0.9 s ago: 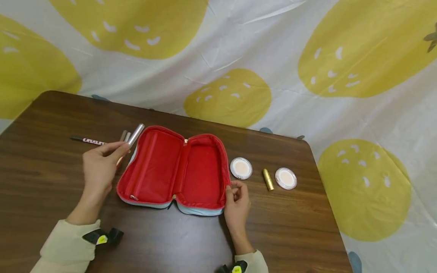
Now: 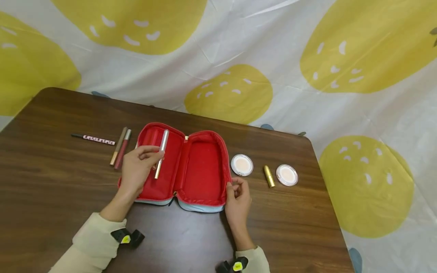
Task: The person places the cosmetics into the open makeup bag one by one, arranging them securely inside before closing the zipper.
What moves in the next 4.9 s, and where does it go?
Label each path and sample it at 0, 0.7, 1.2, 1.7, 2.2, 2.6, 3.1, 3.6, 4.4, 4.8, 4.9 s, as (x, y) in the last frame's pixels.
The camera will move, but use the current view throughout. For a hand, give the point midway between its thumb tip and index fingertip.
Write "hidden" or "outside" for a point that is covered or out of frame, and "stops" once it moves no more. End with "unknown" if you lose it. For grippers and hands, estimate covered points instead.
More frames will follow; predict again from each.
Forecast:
silver cosmetic pen: (162, 153) (185, 163) (190, 166) (191, 170) (191, 172) (191, 177) (187, 178) (186, 176) stops
left hand: (168, 149) (190, 156) (195, 159) (197, 163) (198, 172) (198, 174) (194, 173) (193, 174) (193, 173) (192, 167) (190, 163)

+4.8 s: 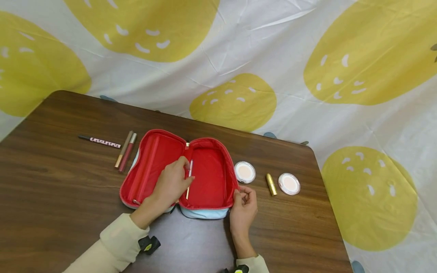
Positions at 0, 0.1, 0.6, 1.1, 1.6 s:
left hand: (195, 171) (193, 168) (166, 155) (132, 144) (112, 141)

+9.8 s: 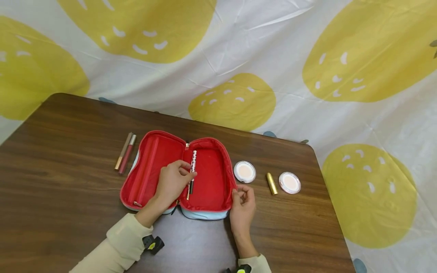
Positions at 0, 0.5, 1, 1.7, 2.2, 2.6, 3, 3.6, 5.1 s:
pink patterned eyeliner with black cap: (193, 172) (195, 176) (195, 178) (192, 182) stops
left hand: (197, 169) (199, 175) (200, 177) (199, 179) (200, 178) (183, 163) (143, 144) (128, 149) (127, 153)

